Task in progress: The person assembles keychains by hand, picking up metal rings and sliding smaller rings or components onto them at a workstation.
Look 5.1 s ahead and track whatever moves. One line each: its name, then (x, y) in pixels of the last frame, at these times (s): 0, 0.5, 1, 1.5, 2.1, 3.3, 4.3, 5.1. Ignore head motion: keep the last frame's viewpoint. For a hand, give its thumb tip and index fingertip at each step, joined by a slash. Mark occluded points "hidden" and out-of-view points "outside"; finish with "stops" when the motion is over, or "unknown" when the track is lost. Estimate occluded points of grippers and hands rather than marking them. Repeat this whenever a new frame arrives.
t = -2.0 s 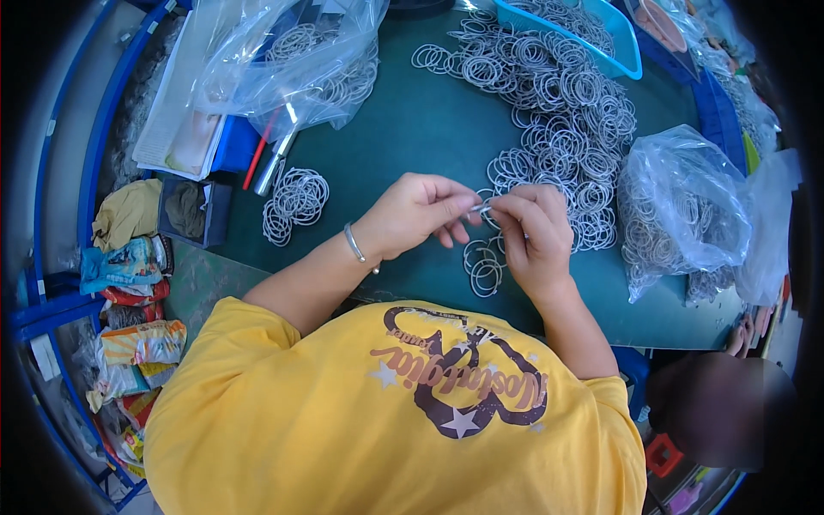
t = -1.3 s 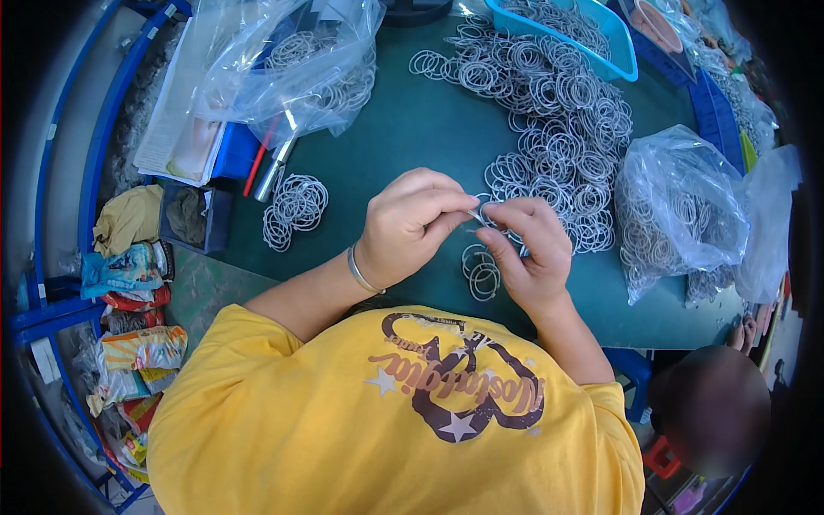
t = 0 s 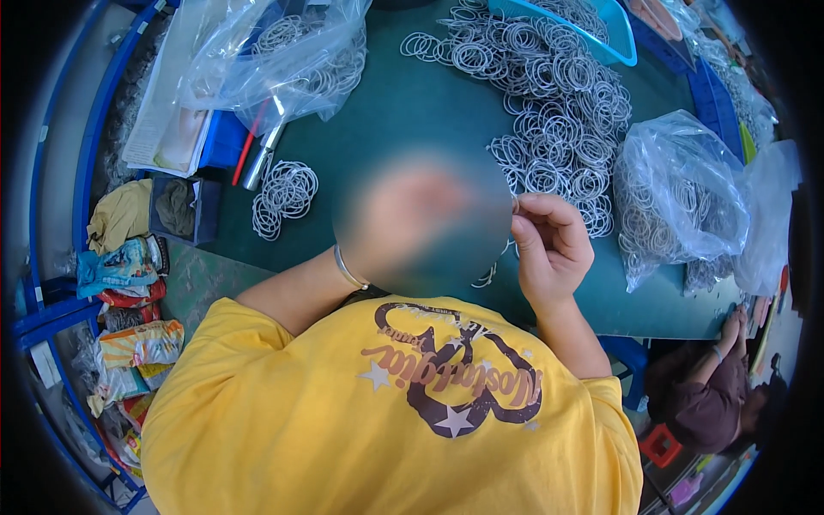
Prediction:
silver metal ring: hidden hidden hidden (476, 243) (488, 196) (159, 32) (464, 186) (477, 222)
left hand: (464, 213)/(467, 189) (460, 198)/(471, 175) (466, 213)/(470, 196) (275, 38)/(263, 39) (485, 203)/(478, 193) (158, 36)/(150, 38) (436, 200)/(440, 188) (448, 208)/(459, 197)
right hand: (511, 218)/(519, 197) (497, 223)/(509, 187) (501, 221)/(496, 202) (476, 254)/(478, 230) (494, 202)/(501, 197) (491, 180)/(485, 171) (486, 198)/(484, 187) (490, 230)/(498, 214)

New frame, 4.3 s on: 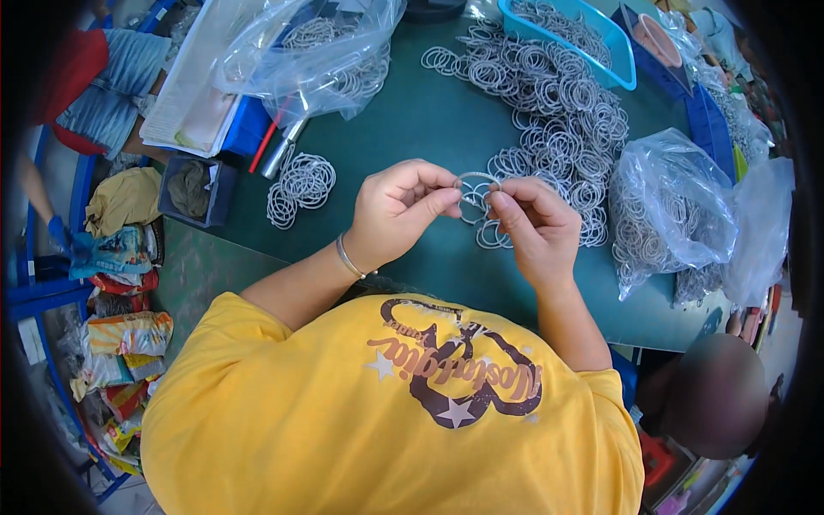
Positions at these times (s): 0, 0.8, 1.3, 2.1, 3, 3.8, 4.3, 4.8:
silver metal ring: (476, 187) (486, 220) (478, 220) (462, 213) (466, 207) (467, 215) (455, 217) hidden
nested metal ring set: hidden hidden hidden hidden hidden hidden (513, 214) (491, 219)
left hand: (450, 198)/(454, 187) (462, 205)/(471, 196) (457, 202)/(460, 194) (451, 198)/(456, 177) (458, 225)/(461, 203) (456, 233)/(456, 216) (463, 237)/(461, 216) (473, 217)/(475, 212)
right hand: (495, 198)/(494, 189) (497, 229)/(506, 213) (496, 242)/(501, 223) (470, 198)/(474, 192) (575, 66)/(566, 64) (513, 195)/(510, 180) (523, 208)/(527, 203) (506, 231)/(512, 224)

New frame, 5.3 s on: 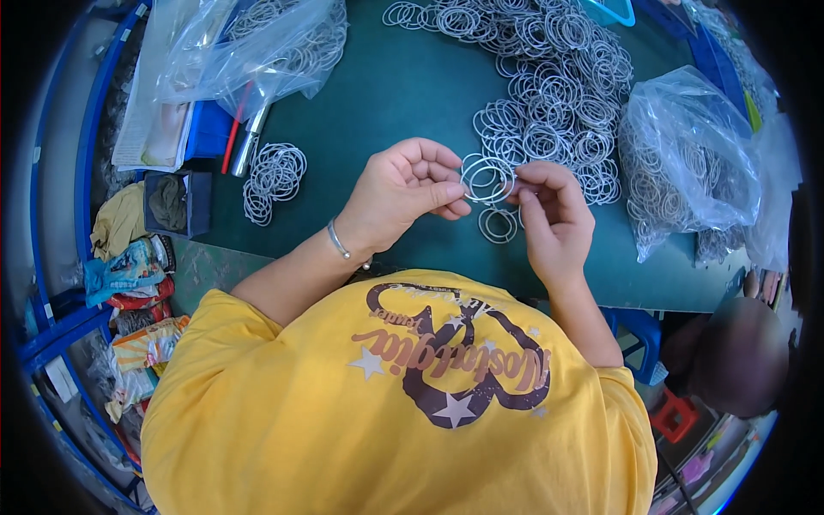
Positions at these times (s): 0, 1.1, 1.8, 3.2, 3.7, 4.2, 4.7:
linked metal ring set: hidden hidden (489, 186) (456, 195) (425, 164) (436, 152) (448, 141)
nested metal ring set: hidden hidden hidden hidden (534, 164) (488, 172) (489, 180)
left hand: (458, 183)/(461, 162) (454, 203)/(463, 198) (465, 194)/(466, 186) (458, 208)/(460, 191) (446, 169)/(444, 144) (459, 152)/(471, 164) (464, 169)/(468, 184)
right hand: (520, 189)/(521, 175) (537, 169)/(543, 158) (516, 172)/(507, 156) (474, 211)/(468, 191) (545, 159)/(554, 153) (511, 176)/(520, 168) (529, 168)/(512, 162)

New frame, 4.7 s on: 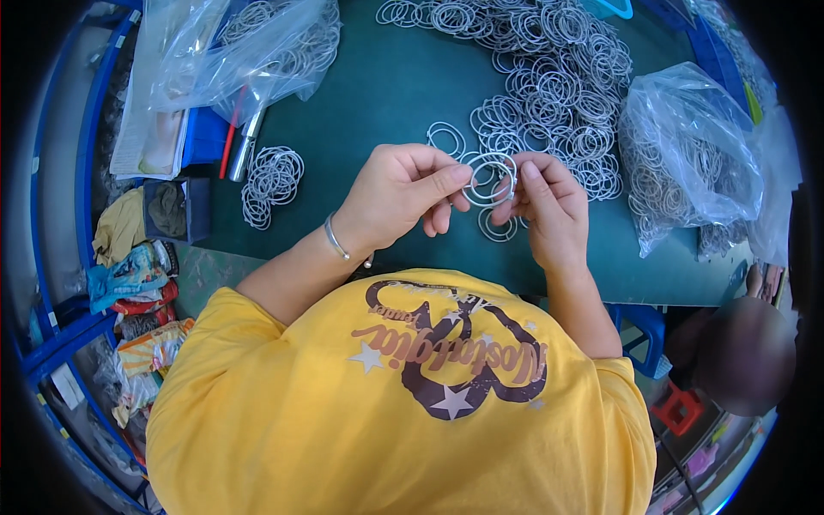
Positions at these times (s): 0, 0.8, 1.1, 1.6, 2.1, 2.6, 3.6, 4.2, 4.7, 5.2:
linked metal ring set: hidden hidden (551, 117) (468, 173) (429, 175) (428, 170) (427, 158) stops
nested metal ring set: hidden hidden hidden hidden (543, 169) (509, 184) hidden hidden hidden hidden
nested metal ring set: hidden hidden hidden hidden hidden hidden hidden (512, 163) (487, 177) (483, 182)
left hand: (463, 168)/(468, 183) (452, 178)/(462, 149) (449, 182)/(461, 158) (473, 190)/(480, 163) (427, 177)/(438, 147) (489, 183)/(493, 175) (481, 194)/(486, 213) (438, 181)/(441, 170) (462, 182)/(466, 175) (457, 175)/(456, 163)
right hand: (529, 165)/(512, 160) (694, 152)/(701, 143) (565, 117)/(570, 102) (498, 201)/(488, 166) (547, 153)/(551, 147) (536, 166)/(527, 148) (732, 195)/(734, 186) (513, 166)/(522, 156) (505, 190)/(512, 179) (526, 169)/(501, 167)

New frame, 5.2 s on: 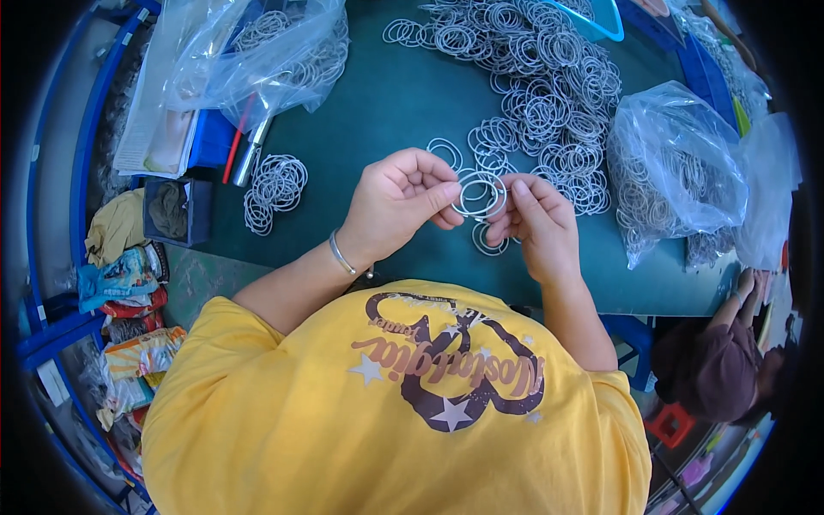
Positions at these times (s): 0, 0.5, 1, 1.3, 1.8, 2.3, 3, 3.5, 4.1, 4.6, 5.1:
nested metal ring set: (479, 194) (534, 192) hidden hidden hidden hidden hidden hidden hidden hidden hidden
nested metal ring set: hidden hidden (500, 192) (492, 203) (484, 208) (473, 194) hidden hidden hidden hidden hidden
nested metal ring set: hidden hidden hidden hidden hidden hidden hidden hidden (480, 188) (475, 195) (507, 181)
left hand: (455, 187)/(455, 176) (460, 213)/(474, 208) (455, 215)/(463, 209) (463, 198)/(468, 181) (455, 183)/(461, 189) (456, 194)/(453, 190) (457, 207)/(461, 205) (445, 200)/(451, 193) (451, 201)/(454, 182) (450, 198)/(457, 183) (441, 191)/(450, 171)
right hand: (520, 183)/(496, 181) (549, 203)/(557, 198) (511, 198)/(514, 184) (508, 197)/(508, 199) (510, 195)/(500, 197) (515, 194)/(511, 170) (531, 197)/(542, 173) (514, 186)/(519, 173) (500, 190)/(499, 185) (505, 191)/(494, 187) (539, 198)/(541, 182)

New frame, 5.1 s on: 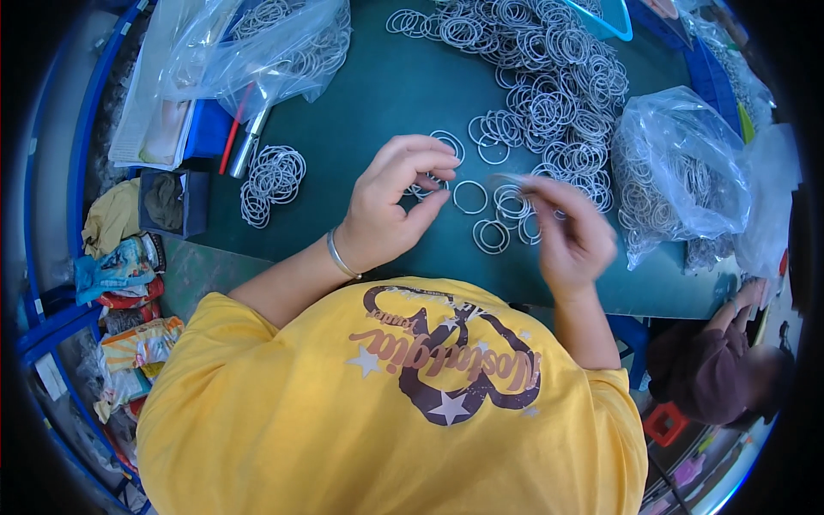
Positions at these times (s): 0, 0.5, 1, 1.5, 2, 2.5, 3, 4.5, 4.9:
nested metal ring set: hidden hidden (494, 171) (494, 153) (480, 165) (486, 197) hidden hidden hidden
left hand: (445, 187)/(455, 167) (439, 152)/(432, 123) (478, 177)/(471, 169) (471, 154)/(481, 157) (453, 164)/(469, 160) (460, 179)/(467, 181) (439, 169)/(447, 170) (459, 209)/(459, 198) (464, 208)/(466, 192)
right hand: (544, 198)/(547, 182) (775, 301)/(776, 255) outside outside (525, 216)/(526, 187) (505, 199)/(498, 184) (681, 190)/(691, 180) (503, 198)/(505, 191) (489, 208)/(491, 195)

